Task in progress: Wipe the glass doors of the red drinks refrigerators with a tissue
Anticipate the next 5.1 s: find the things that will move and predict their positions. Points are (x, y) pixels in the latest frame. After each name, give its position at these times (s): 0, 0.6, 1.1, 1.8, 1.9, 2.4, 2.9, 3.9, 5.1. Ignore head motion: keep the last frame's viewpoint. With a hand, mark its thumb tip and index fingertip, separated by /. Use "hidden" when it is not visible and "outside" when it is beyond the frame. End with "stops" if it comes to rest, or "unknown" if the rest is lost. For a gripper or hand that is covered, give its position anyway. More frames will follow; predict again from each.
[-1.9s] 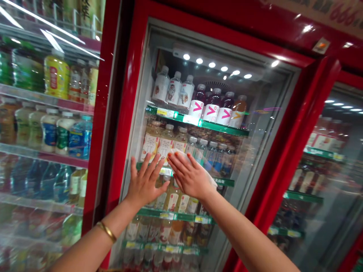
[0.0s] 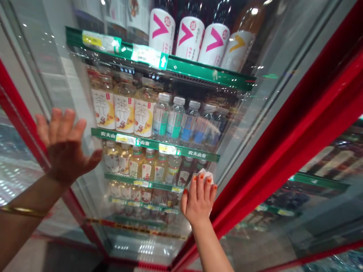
white tissue: (205, 177) (204, 178) (201, 174) (161, 161) (181, 174) (203, 178) (206, 183) (144, 186) (174, 170)
left hand: (105, 151)/(82, 122) (103, 150)/(81, 121) (105, 148)/(85, 123) (135, 169)/(132, 154) stops
right hand: (186, 189)/(194, 178) (184, 192)/(191, 179) (179, 184)/(188, 172) (154, 173)/(155, 157) (161, 181)/(164, 169) (179, 184)/(192, 176) (184, 189)/(194, 180) (141, 194)/(141, 181) (155, 173)/(168, 165)

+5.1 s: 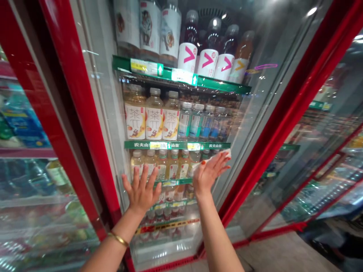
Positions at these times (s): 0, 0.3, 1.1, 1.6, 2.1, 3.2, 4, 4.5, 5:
white tissue: (216, 159) (181, 175) (209, 149) (205, 154) (196, 157) (224, 167) (177, 169) (168, 175) (161, 168)
left hand: (159, 181)/(156, 170) (155, 185)/(153, 173) (154, 180)/(155, 171) (155, 180)/(155, 171) (156, 179)/(155, 171) (155, 181)/(156, 171) (155, 182)/(151, 173) (152, 190)/(138, 182) (151, 192)/(138, 188)
right hand: (196, 166)/(212, 155) (172, 182)/(169, 170) (195, 161)/(212, 150) (192, 167)/(207, 155) (185, 170)/(196, 157) (210, 171)/(224, 161) (166, 178)/(161, 165) (156, 184)/(146, 173) (152, 179)/(140, 169)

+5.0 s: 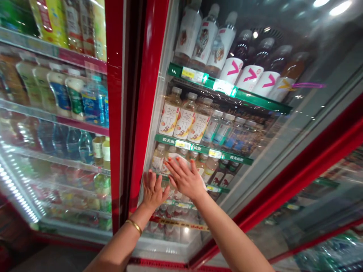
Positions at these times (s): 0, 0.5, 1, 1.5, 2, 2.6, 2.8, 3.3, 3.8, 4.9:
white tissue: (184, 165) (228, 172) (239, 182) (244, 187) (242, 183) (234, 164) (222, 174) (221, 176) (222, 178) (242, 181)
left hand: (167, 185)/(160, 177) (185, 164)/(187, 152) (184, 164)/(188, 151) (186, 164)/(191, 151) (185, 164)/(190, 151) (184, 164)/(189, 151) (184, 164)/(189, 152) (185, 164)/(189, 151) (184, 164)/(189, 151) (189, 167)/(193, 154)
right hand: (173, 173)/(167, 162) (206, 177)/(219, 168) (220, 181)/(241, 176) (228, 182)/(252, 180) (229, 180)/(253, 179) (224, 168)/(250, 164) (206, 178)/(225, 170) (203, 180)/(220, 171) (205, 181)/(220, 172) (240, 181)/(262, 179)

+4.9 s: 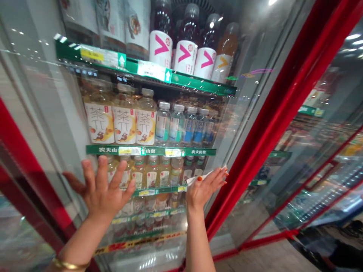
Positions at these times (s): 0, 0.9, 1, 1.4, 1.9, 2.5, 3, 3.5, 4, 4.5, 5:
white tissue: (201, 178) (187, 172) (171, 174) (189, 172) (170, 165) (138, 175) (129, 178) (122, 177) (121, 166) (114, 160) (134, 156)
right hand: (199, 178)/(220, 170) (182, 176)/(202, 166) (160, 184)/(173, 171) (180, 177)/(200, 166) (164, 173)/(179, 160) (133, 190)/(126, 172) (121, 193)/(106, 180) (113, 196)/(93, 183) (138, 183)/(132, 173) (185, 172)/(189, 160) (183, 174)/(188, 161)

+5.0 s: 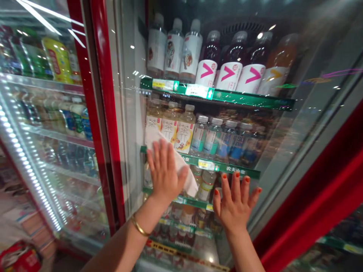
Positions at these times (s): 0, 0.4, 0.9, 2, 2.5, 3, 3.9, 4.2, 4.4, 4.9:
white tissue: (173, 159) (152, 151) (151, 139) (152, 159) (154, 159) (149, 147) (142, 151) (181, 176) (163, 150) (152, 154)
left hand: (182, 170)/(166, 150) (172, 164)/(145, 142) (160, 154)/(152, 134) (158, 150)/(147, 150) (153, 141)/(147, 143) (163, 155)/(156, 138) (172, 170)/(162, 144) (195, 193)/(199, 164) (188, 174)/(185, 144) (178, 173)/(174, 148)
right hand: (215, 189)/(222, 176) (213, 188)/(221, 177) (215, 188)/(223, 176) (214, 189)/(222, 177) (215, 189)/(224, 178) (214, 189)/(224, 178) (224, 195)/(242, 184) (223, 193)/(242, 183) (222, 193)/(242, 184) (221, 193)/(239, 182)

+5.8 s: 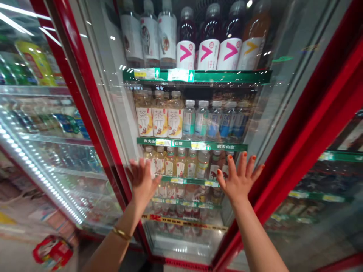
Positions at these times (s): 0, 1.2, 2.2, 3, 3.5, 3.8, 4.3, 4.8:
white tissue: (145, 168) (175, 174) (185, 179) (178, 140) (220, 138) (202, 139) (144, 150) (124, 157)
left hand: (163, 172)/(152, 157) (187, 180)/(180, 164) (199, 183)/(196, 165) (192, 153)/(189, 134) (224, 154)/(235, 135) (217, 156)/(232, 141) (169, 156)/(164, 138) (150, 162)/(130, 149)
right hand: (218, 168)/(228, 155) (219, 169)/(230, 156) (218, 169)/(229, 156) (217, 168)/(231, 156) (221, 184)/(236, 177) (219, 188)/(236, 180) (221, 185)/(235, 174) (191, 166)/(188, 154)

